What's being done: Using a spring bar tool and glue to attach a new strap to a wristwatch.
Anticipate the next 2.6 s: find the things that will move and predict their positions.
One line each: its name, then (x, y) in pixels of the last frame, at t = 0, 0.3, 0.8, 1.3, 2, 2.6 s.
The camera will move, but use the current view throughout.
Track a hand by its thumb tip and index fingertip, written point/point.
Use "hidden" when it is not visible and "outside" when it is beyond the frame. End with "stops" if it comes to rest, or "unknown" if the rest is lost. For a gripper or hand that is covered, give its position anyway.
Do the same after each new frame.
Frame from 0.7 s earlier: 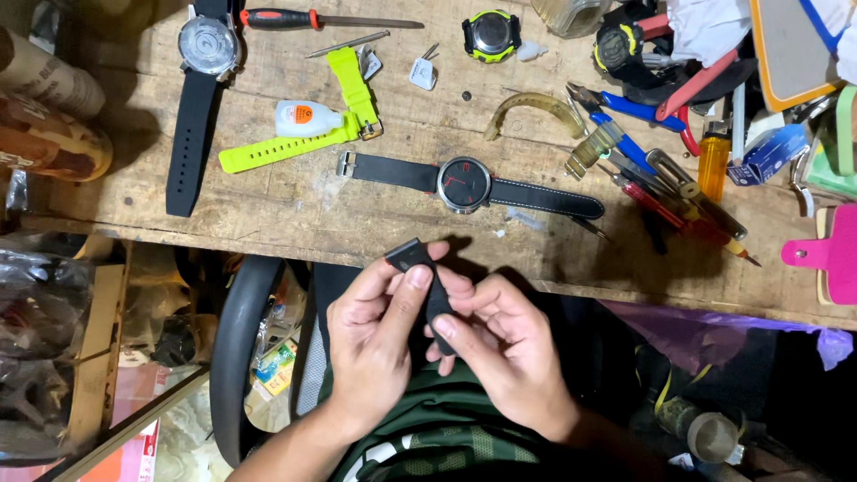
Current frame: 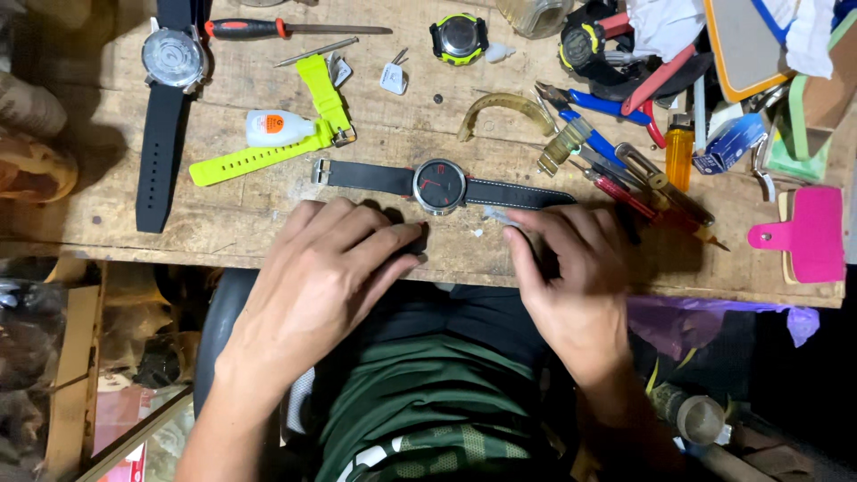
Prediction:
black watch strap piece with red underside: (408, 246) (393, 238) (409, 245) (443, 275) (435, 297) (438, 301)
left hand: (417, 261)/(417, 231) (401, 256)/(399, 205) (408, 257)/(410, 229) (441, 298)/(443, 257) (459, 320)/(468, 271) (462, 326)/(467, 278)
right hand: (513, 227)/(508, 216) (510, 231)/(514, 225) (512, 230)/(516, 223) (515, 229)/(518, 222) (495, 301)/(498, 283) (500, 308)/(502, 288)

